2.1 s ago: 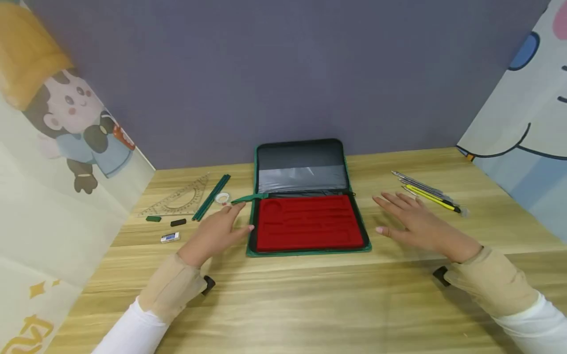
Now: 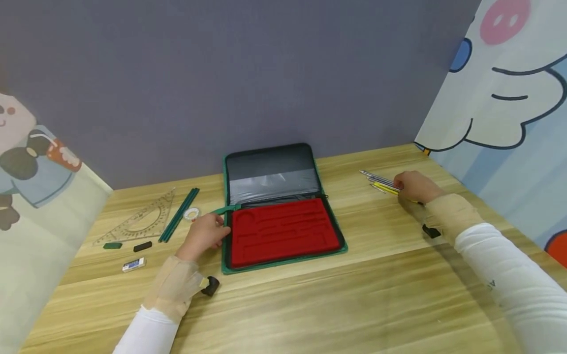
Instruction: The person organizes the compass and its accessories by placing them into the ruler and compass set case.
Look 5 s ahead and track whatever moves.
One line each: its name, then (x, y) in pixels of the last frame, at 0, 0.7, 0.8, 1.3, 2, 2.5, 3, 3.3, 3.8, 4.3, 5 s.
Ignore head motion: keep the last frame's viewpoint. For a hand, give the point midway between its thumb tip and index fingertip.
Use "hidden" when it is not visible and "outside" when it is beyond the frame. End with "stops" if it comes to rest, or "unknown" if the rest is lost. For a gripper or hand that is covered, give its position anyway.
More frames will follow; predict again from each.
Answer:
yellow utility knife: (388, 189) (381, 187) (381, 187) (379, 188) (348, 189) (323, 195) (303, 201) (292, 205) (287, 207) stops
right hand: (405, 193) (397, 195) (397, 194) (393, 194) (357, 191) (330, 196) (309, 200) (298, 204) (293, 207) stops

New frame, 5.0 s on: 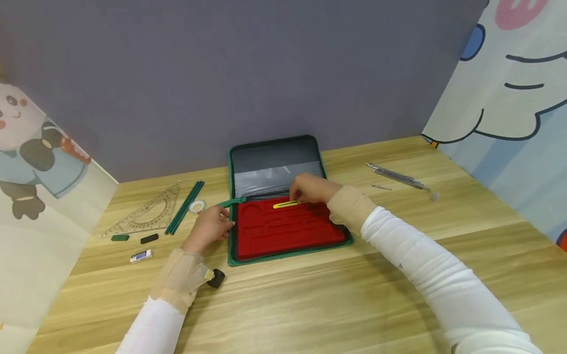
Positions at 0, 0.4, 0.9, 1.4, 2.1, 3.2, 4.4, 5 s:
small clear pencil sharpener: (434, 197) (434, 197) (434, 197) (434, 197) (434, 197) (424, 193) (339, 195) (300, 199)
right hand: (298, 203) (298, 203) (307, 197) (361, 186) (423, 185) (429, 195) (345, 196) (304, 201)

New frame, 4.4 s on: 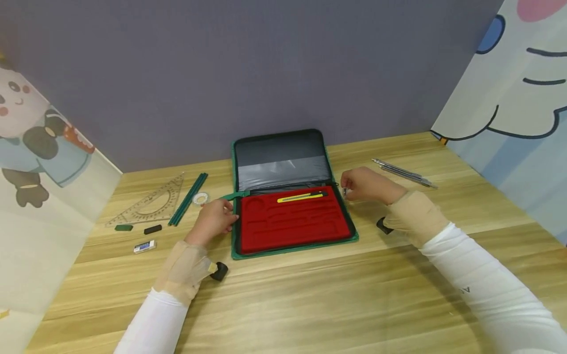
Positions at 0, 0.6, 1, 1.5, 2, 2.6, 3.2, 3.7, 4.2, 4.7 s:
small clear pencil sharpener: (345, 192) (305, 194) (288, 197) (277, 198) (272, 199) stops
right hand: (350, 193) (308, 197) (290, 201) (279, 202) (274, 201) (271, 200) (273, 201) (273, 203) (282, 198) (307, 189)

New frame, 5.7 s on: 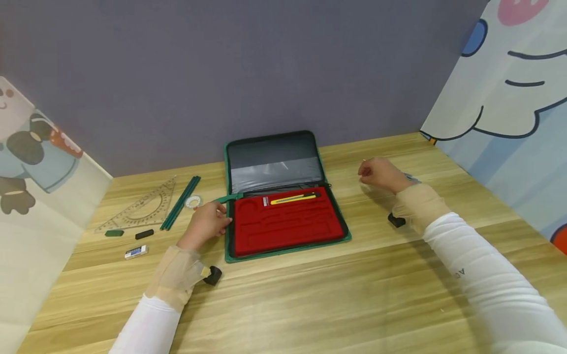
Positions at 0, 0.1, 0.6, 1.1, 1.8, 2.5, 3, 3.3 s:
silver compass with knob handle: (382, 170) (382, 170) (382, 170) (382, 170) (390, 164) (391, 162) stops
right hand: (365, 177) (373, 175) (400, 176) (409, 178) (407, 173) (406, 170) (404, 173) (402, 174)

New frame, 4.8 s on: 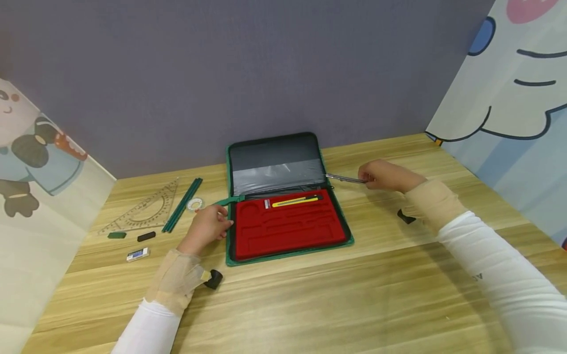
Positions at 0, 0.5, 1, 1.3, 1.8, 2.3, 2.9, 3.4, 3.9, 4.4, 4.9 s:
silver compass with knob handle: (352, 180) (327, 188) (304, 197) (296, 203) (291, 208) stops
right hand: (369, 184) (345, 192) (320, 199) (311, 204) (307, 207) (308, 209) (308, 208) (311, 207) (311, 207) (329, 198) (379, 188)

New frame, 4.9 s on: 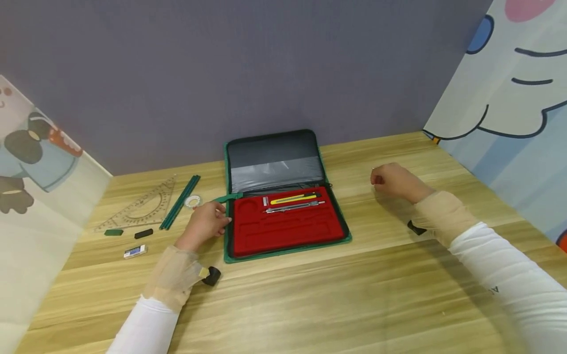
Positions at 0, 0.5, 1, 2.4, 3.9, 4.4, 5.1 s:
silver pointed divider: (399, 179) (399, 179) (396, 178) (364, 181) (292, 208) (296, 210) (297, 211)
right hand: (377, 186) (409, 181) (413, 182) (380, 186) (311, 210) stops

